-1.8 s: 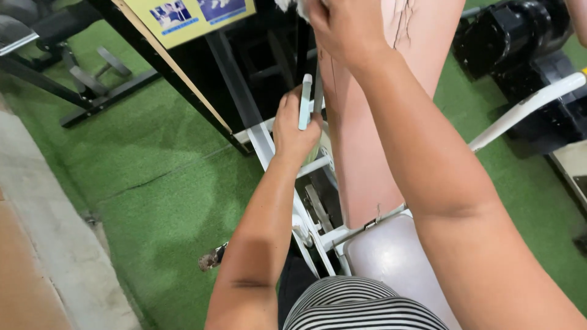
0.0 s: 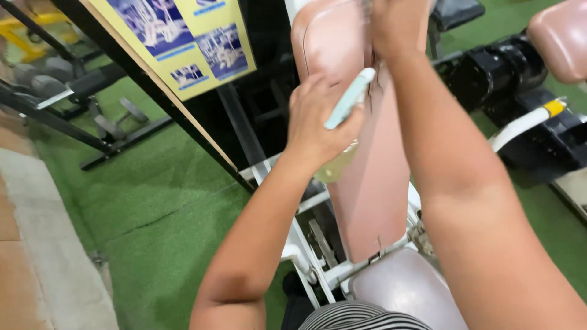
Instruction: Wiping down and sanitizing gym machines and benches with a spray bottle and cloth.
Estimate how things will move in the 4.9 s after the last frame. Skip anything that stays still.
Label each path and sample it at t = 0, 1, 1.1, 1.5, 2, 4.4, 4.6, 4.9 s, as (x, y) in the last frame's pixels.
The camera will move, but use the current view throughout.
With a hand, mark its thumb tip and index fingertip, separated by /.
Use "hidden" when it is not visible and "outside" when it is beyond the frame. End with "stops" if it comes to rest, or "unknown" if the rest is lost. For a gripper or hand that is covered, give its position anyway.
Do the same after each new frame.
spray bottle with yellow liquid and pale blue trigger: (341, 138) (371, 90) (371, 89) (372, 89) (383, 87) (382, 85) (385, 91) (385, 89)
white cleaning cloth: hidden outside outside (404, 111) outside (370, 4) (392, 59) (414, 116)
left hand: (358, 109)/(354, 90) (379, 59)/(374, 46) (379, 60)/(373, 47) (382, 62)/(374, 50) (385, 63)/(378, 46) (389, 63)/(376, 48) stops
right hand: outside outside outside (391, 128)/(415, 107) (357, 3)/outside outside unknown

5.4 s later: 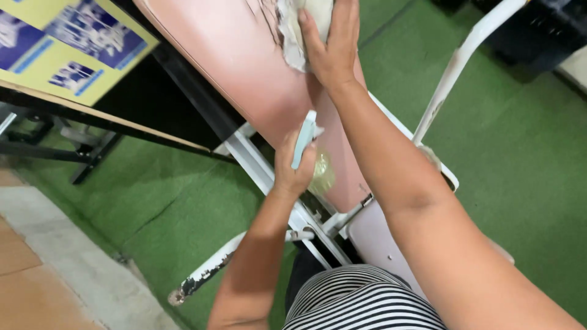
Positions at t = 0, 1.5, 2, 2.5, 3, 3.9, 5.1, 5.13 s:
spray bottle with yellow liquid and pale blue trigger: (314, 156) (284, 197) (253, 194) (201, 169) (209, 193) outside (84, 259) (88, 252)
white cleaning cloth: (305, 29) (254, 99) (299, 141) (293, 138) (286, 136) (166, 287) (237, 183) (232, 168)
left hand: (312, 145)/(316, 129) (276, 187)/(270, 172) (248, 177)/(235, 158) (196, 150)/(184, 127) (201, 175)/(189, 153) outside (74, 244)/(75, 218) (80, 238)/(82, 211)
right hand: (311, 24)/outside (259, 129)/(250, 105) (297, 165)/(288, 153) unknown

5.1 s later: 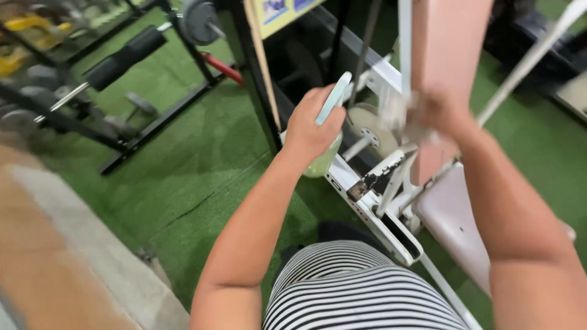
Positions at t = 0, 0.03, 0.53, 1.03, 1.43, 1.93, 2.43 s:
spray bottle with yellow liquid and pale blue trigger: (327, 133) (331, 128) (353, 70) (367, 10) outside outside outside
white cleaning cloth: (404, 112) (410, 93) (415, 31) outside outside outside outside
left hand: (338, 110)/(336, 90) (344, 105)/(343, 85) (375, 41)/(378, 26) outside outside outside outside
right hand: (416, 113)/(417, 111) (423, 93)/(424, 90) (399, 53)/(394, 41) outside (400, 9)/outside outside outside

